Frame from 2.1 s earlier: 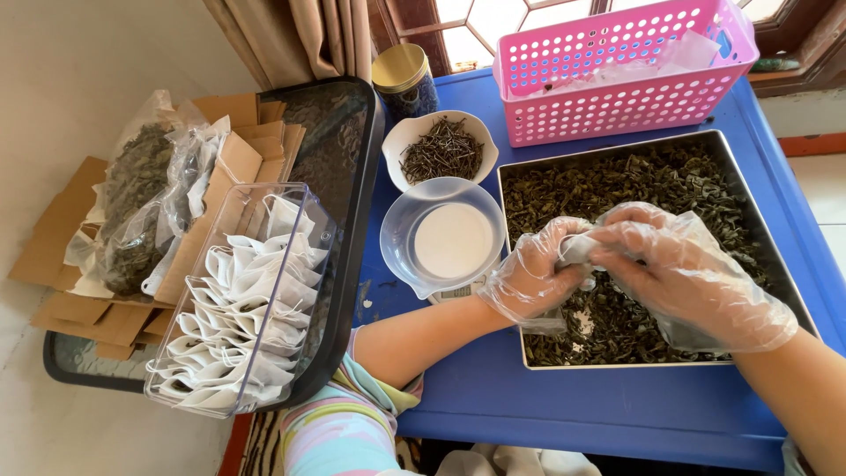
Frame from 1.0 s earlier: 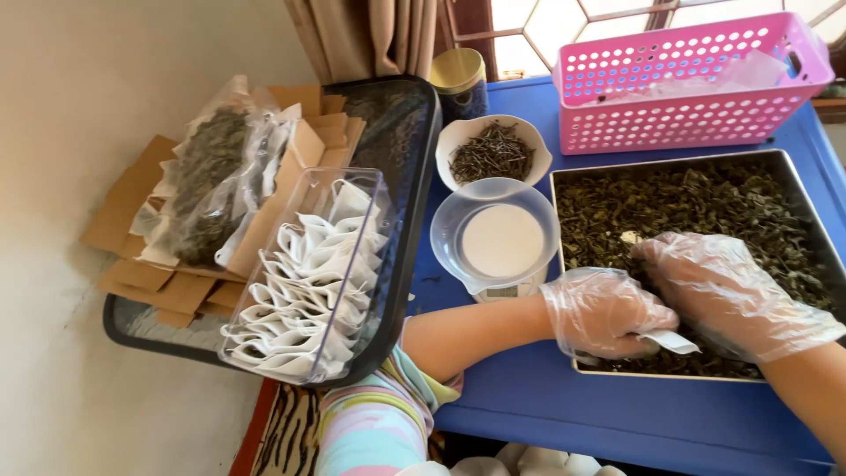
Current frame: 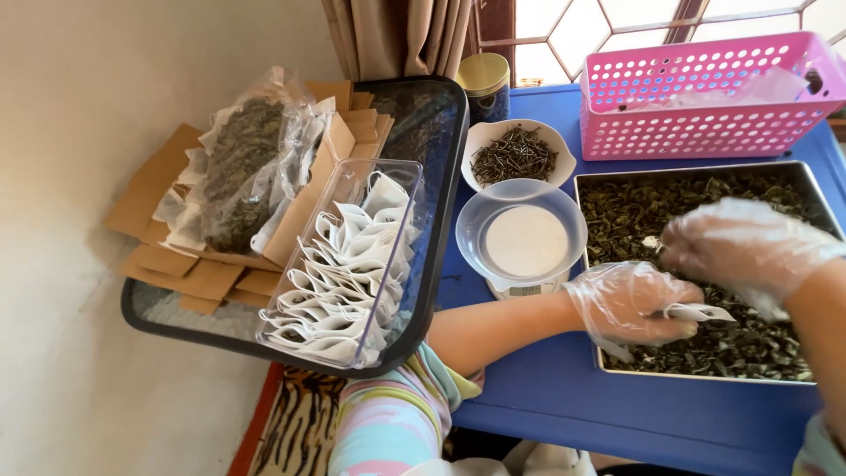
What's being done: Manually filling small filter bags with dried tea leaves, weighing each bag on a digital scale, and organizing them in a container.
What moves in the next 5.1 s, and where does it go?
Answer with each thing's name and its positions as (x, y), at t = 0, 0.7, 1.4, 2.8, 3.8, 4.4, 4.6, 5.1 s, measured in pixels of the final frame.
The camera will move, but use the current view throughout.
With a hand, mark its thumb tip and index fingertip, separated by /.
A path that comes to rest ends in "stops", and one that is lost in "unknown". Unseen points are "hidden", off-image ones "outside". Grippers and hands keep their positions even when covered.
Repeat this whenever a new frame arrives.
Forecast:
small white filter bag: (698, 313) (662, 249) (675, 255) (670, 256) (650, 263) (656, 262) (650, 265) (668, 259)
pinch of dried tea leaves: hidden (712, 210) (704, 226) (690, 231) (664, 244) (682, 241) stops
left hand: (693, 324)/(674, 320) (693, 265)/(688, 244) (710, 265)/(664, 268) (710, 266)/(653, 278) (679, 273)/(672, 268) (685, 271)/(653, 271) (682, 271)/(682, 253) (703, 268)/(669, 272)
right hand: (675, 248)/(664, 247) (725, 214)/(699, 201) (717, 233)/(714, 211) (716, 228)/(708, 221) (690, 243)/(679, 239) (698, 241)/(702, 232) (708, 242)/(682, 248) (705, 233)/(700, 224)

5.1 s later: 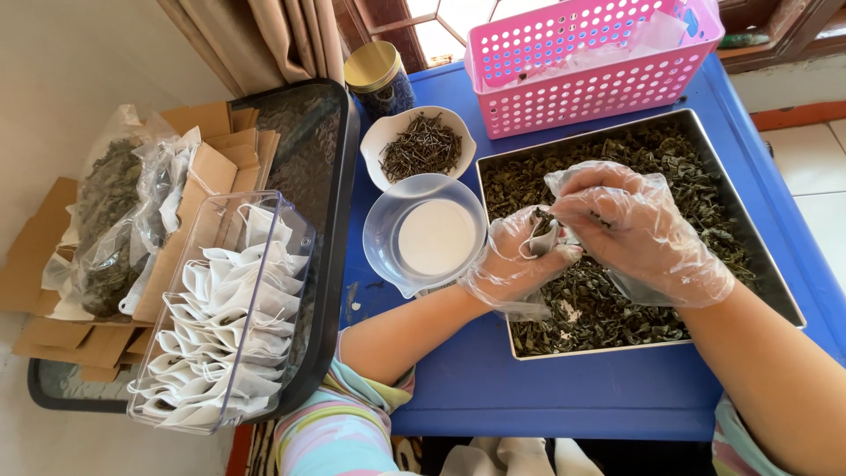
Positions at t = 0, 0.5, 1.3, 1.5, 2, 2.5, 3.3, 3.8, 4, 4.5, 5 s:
small white filter bag: (545, 241) (543, 238) (551, 235) (553, 234) (558, 221) (564, 220) (556, 230) (563, 239) (559, 229) (562, 221) (558, 217)
left hand: (576, 246)/(548, 254) (563, 250)/(553, 227) (574, 242)/(534, 253) (571, 241)/(558, 242) (562, 233)/(558, 205) (549, 222)/(553, 211) (551, 219)/(556, 215) (581, 252)/(581, 249) (563, 241)/(566, 222) (562, 230)/(561, 209) (560, 222)/(562, 211)
right hand: (567, 213)/(554, 207) (567, 223)/(553, 219) (569, 208)/(561, 201) (574, 209)/(558, 203) (582, 191)/(570, 190) (596, 187)/(578, 180) (563, 228)/(557, 208) (570, 216)/(565, 207) (570, 210)/(565, 195) (608, 165)/(602, 167) (582, 198)/(573, 188)

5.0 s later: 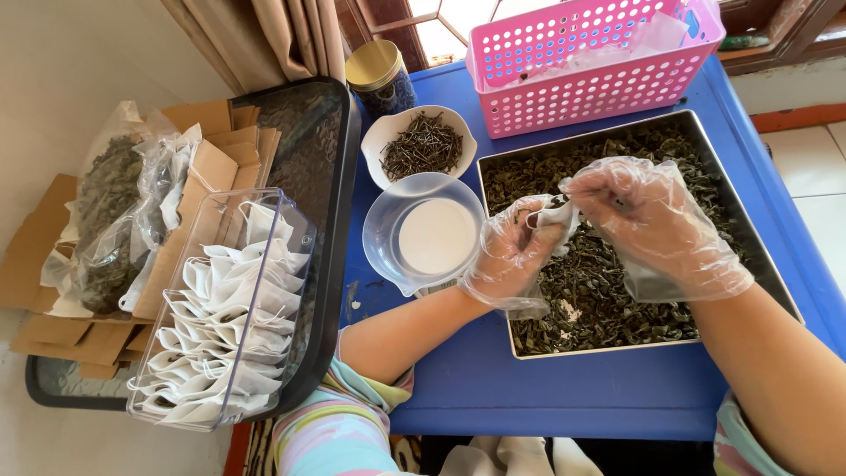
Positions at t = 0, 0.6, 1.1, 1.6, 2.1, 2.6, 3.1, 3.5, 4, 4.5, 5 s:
small white filter bag: (556, 218) (558, 222) (561, 228) (553, 226) (550, 218) (553, 218) (560, 215) (559, 225) (551, 234) (558, 215) (555, 210)
left hand: (558, 224)/(560, 212) (557, 227)/(558, 209) (564, 228)/(574, 225) (557, 225)/(564, 207) (556, 229)/(557, 197) (556, 231)/(552, 196) (559, 235)/(559, 200) (561, 228)/(574, 214) (570, 246)/(581, 219) (554, 227)/(563, 216) (557, 228)/(563, 210)
right hand: (581, 200)/(572, 190) (581, 206)/(573, 199) (576, 206)/(566, 199) (561, 223)/(563, 207) (562, 220)/(573, 216) (566, 217)/(556, 204) (586, 187)/(576, 201) (588, 193)/(579, 201) (566, 219)/(561, 230) (576, 187)/(584, 201) (582, 189)/(580, 197)

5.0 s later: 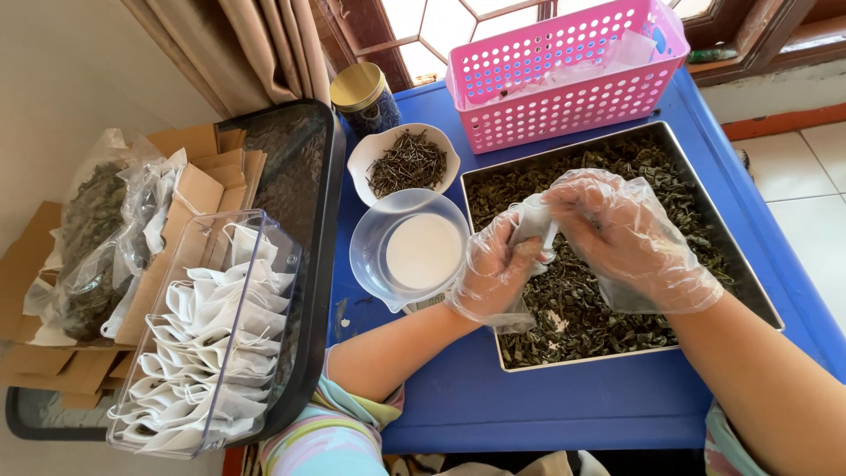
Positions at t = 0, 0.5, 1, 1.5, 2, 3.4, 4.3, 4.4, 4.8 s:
small white filter bag: (534, 222) (539, 224) (534, 229) (531, 235) (528, 238) (525, 239) (521, 229) (522, 231) (528, 239)
right hand: (558, 202)/(557, 210) (563, 208)/(557, 196) (556, 214)/(552, 203) (538, 221)/(539, 212) (534, 231)/(539, 223) (547, 231)/(537, 234) (566, 208)/(557, 204) (569, 200)/(559, 197) (566, 220)/(559, 200)

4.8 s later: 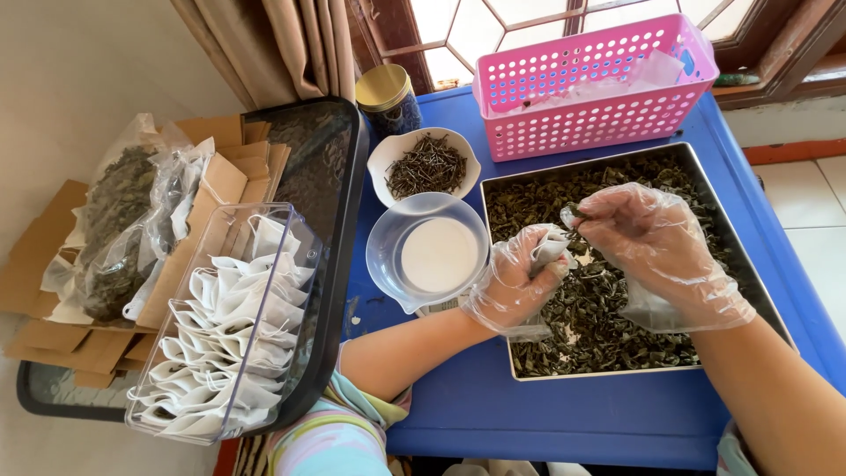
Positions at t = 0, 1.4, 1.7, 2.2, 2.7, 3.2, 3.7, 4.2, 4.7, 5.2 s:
left hand: (563, 263)/(563, 240) (566, 265)/(576, 244) (567, 266)/(571, 257) (564, 259)/(564, 236) (562, 262)/(572, 244) (567, 267)/(577, 249) (563, 266)/(561, 233) stops
right hand: (591, 231)/(584, 211) (597, 228)/(573, 214) (587, 244)/(569, 269) (571, 253)/(558, 243) (563, 255)/(560, 235) (560, 258)/(556, 251) (573, 243)/(567, 247) (558, 249)/(569, 246) (560, 248)/(572, 251) (556, 255)/(561, 257)

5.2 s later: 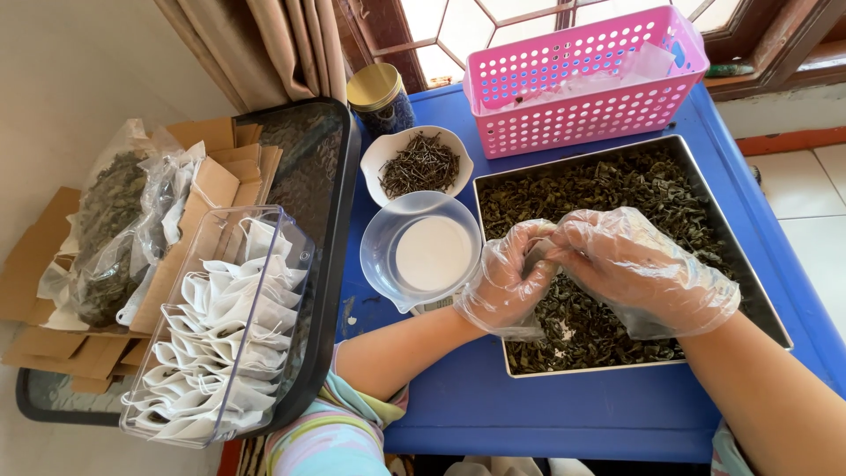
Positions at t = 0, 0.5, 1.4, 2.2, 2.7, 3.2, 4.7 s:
small white filter bag: (539, 250) (545, 248) (555, 247) (558, 249) (568, 239) (576, 236) (412, 234)
left hand: (554, 259)/(556, 232) (558, 263)/(560, 234) (562, 264)/(562, 240) (568, 270)/(570, 249) (568, 292)/(551, 305) (586, 366)/(607, 330) (585, 359)/(594, 337)
right hand: (551, 251)/(556, 253) (561, 242)/(563, 247) (588, 231)/(581, 218) (581, 238)/(567, 229) (590, 207)/(593, 222) (586, 211)/(584, 222) (472, 213)/(464, 219)

